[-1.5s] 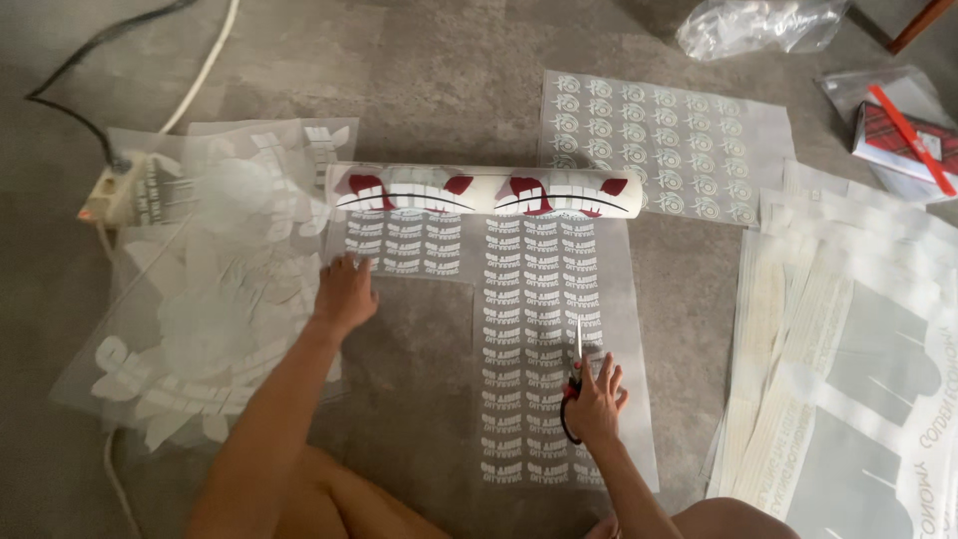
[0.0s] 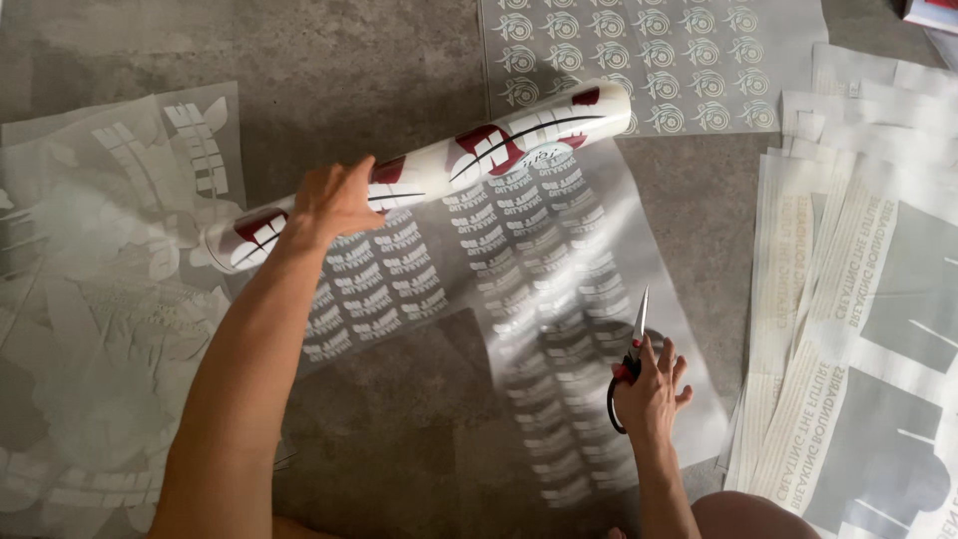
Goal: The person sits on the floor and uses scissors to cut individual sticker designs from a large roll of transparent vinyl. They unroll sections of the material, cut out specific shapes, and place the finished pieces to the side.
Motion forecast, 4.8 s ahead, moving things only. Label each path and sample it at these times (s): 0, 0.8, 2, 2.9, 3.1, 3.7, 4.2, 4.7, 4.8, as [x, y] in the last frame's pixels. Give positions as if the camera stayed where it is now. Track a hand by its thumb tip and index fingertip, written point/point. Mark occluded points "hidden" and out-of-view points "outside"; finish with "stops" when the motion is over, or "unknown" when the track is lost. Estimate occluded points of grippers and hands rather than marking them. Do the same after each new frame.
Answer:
red and black scissors: [630, 359] [593, 369] [601, 399] [559, 486] [527, 485] [510, 448] [506, 423] [507, 416] [508, 415]
roll of printed transparent vinyl: [422, 174] [399, 154] [383, 138] [383, 138] [379, 142] [383, 140] stops
left hand: [369, 215]/[364, 182] [374, 212]/[358, 140] [420, 354]/[382, 325] [459, 346]/[466, 361] [456, 354]/[466, 358] [458, 353]/[471, 364] [469, 356]/[476, 360] stops
right hand: [620, 370]/[643, 340] [583, 380]/[602, 341] [572, 394]/[586, 370] [538, 508]/[533, 462] [514, 514]/[504, 468] [506, 458]/[497, 458] [501, 434]/[492, 428] stops

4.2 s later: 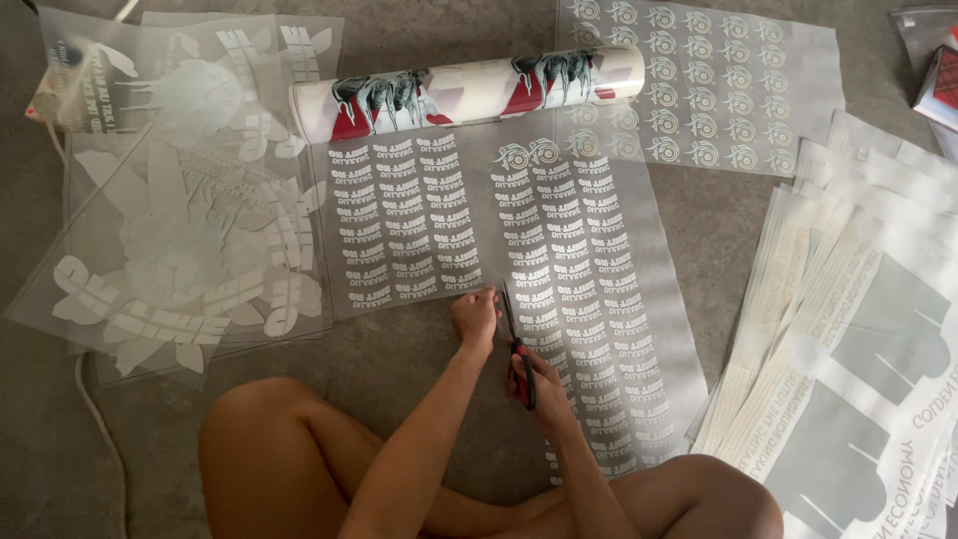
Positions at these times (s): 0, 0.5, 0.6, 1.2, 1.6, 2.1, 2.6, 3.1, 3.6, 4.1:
red and black scissors: [516, 347] [518, 342] [519, 343] [518, 332] [514, 309] [510, 270] [504, 234] [497, 201] [496, 178] [494, 165]
right hand: [511, 353]/[502, 352] [512, 349]/[508, 353] [513, 350]/[508, 352] [514, 342]/[509, 352] [511, 320]/[505, 325] [505, 280]/[502, 279] [499, 242]/[499, 243] [491, 206]/[491, 208] [487, 183]/[489, 187] [485, 171]/[486, 176]

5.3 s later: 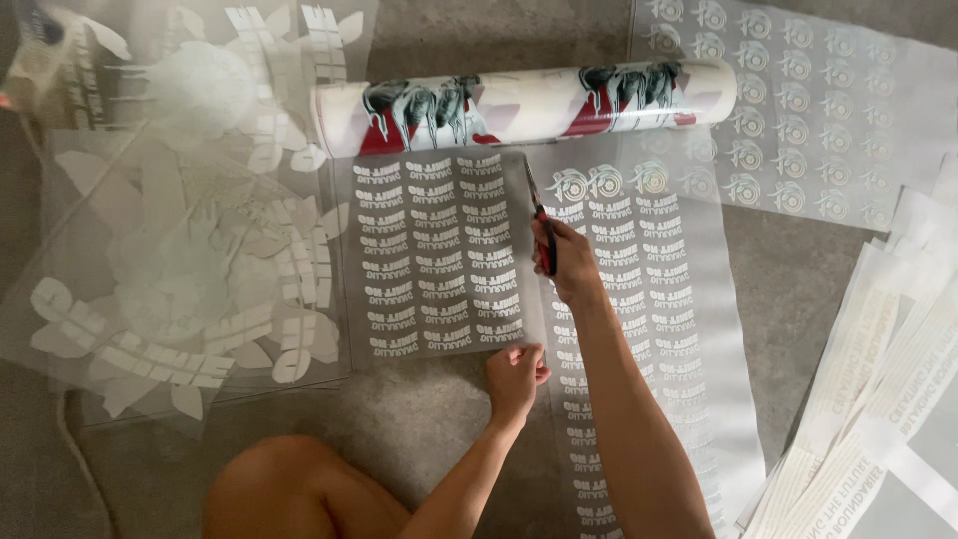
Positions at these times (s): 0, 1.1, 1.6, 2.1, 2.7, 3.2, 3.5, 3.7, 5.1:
red and black scissors: [542, 216] [603, 460] [582, 532] [556, 387] [599, 375] [601, 382] [613, 356] [624, 336] [579, 389]
roll of printed transparent vinyl: [524, 106] [517, 140] [517, 140] [517, 140] [513, 117] [523, 126] [514, 125] [483, 125] [427, 221]
clear sheet with round logos: [789, 117] [789, 117] [789, 117] [789, 117] [789, 117] [789, 117] [789, 117] [754, 71] [496, 64]
left hand: [540, 348]/[542, 356] [481, 523]/outside [489, 513]/[479, 518] [381, 413]/[372, 389] [377, 186]/[351, 119] [390, 182]/[375, 113] [388, 178]/[368, 137] [378, 186]/[350, 147] [422, 353]/[368, 337]
right hand: [531, 224]/[531, 223] [598, 476]/[602, 466] outside/[572, 529] [552, 407]/[556, 393] [586, 392]/[605, 381] [586, 390]/[602, 383] [599, 365]/[618, 358] [611, 352]/[629, 337] [573, 407]/[590, 375]

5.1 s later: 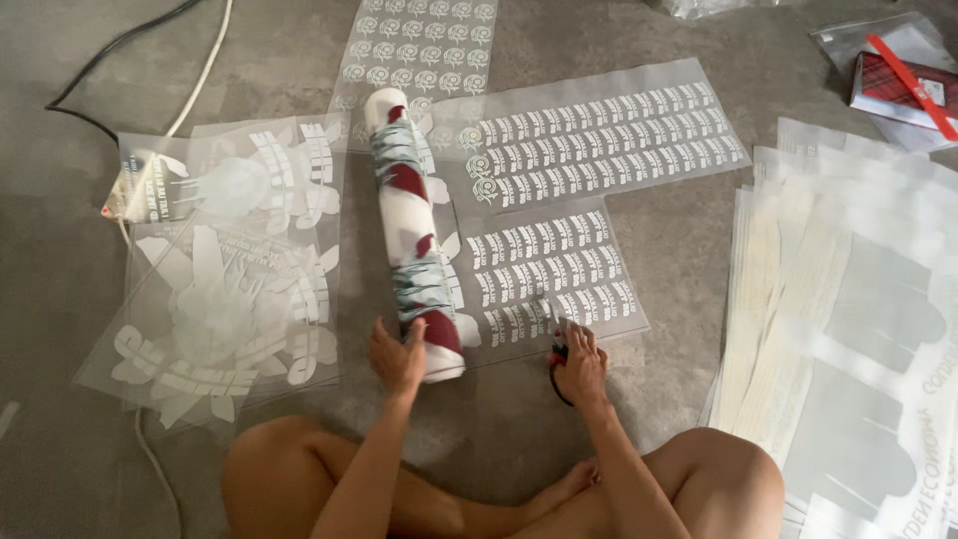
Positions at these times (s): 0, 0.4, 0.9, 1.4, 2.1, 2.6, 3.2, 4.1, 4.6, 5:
red and black scissors: [558, 349] [564, 349] [546, 401] [538, 420] [511, 430] [509, 431] [507, 430] [499, 397] [495, 382] [497, 365]
roll of printed transparent vinyl: [410, 232] [377, 235] [376, 247] stops
left hand: [419, 321]/[379, 322] [425, 358]/[390, 318] [463, 380]/[446, 353] [472, 349]/[478, 360] [485, 365]/[487, 382] [484, 371]/[470, 394] [486, 371]/[475, 395] [491, 373]/[493, 377] stops
right hand: [557, 364]/[565, 336] [551, 353]/[559, 334] [518, 405]/[521, 415] [532, 427]/[525, 406] [510, 433]/[511, 450] [506, 436]/[496, 435] [505, 440]/[498, 436] [500, 404]/[495, 405] [493, 390]/[490, 392] [493, 374]/[492, 373]

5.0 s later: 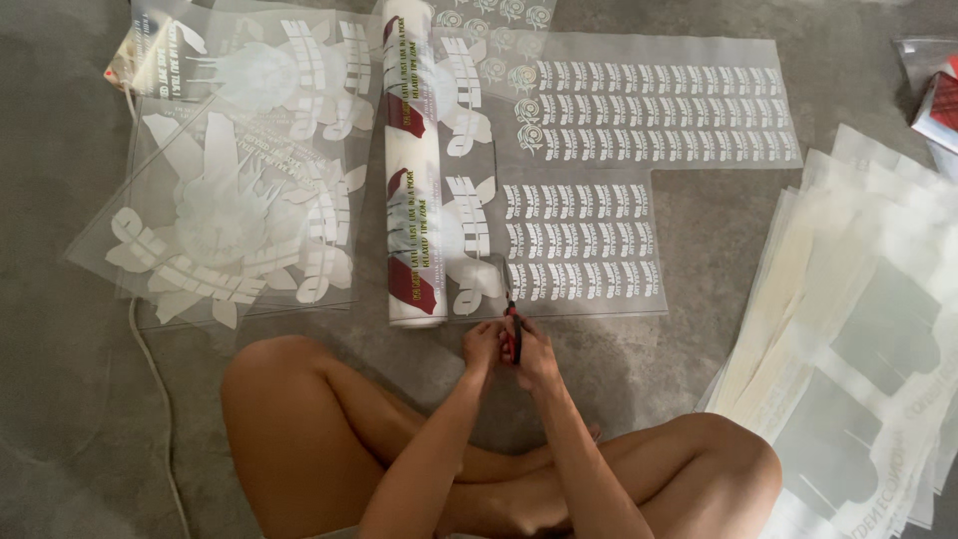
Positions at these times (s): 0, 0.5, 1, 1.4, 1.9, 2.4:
red and black scissors: [512, 311] [509, 284] [510, 264] [507, 259] [508, 259] [512, 250]
right hand: [507, 320]/[505, 319] [502, 288]/[500, 289] [503, 269]/[501, 270] [501, 264]/[501, 264] [505, 265]/[503, 266] [507, 256]/[505, 256]

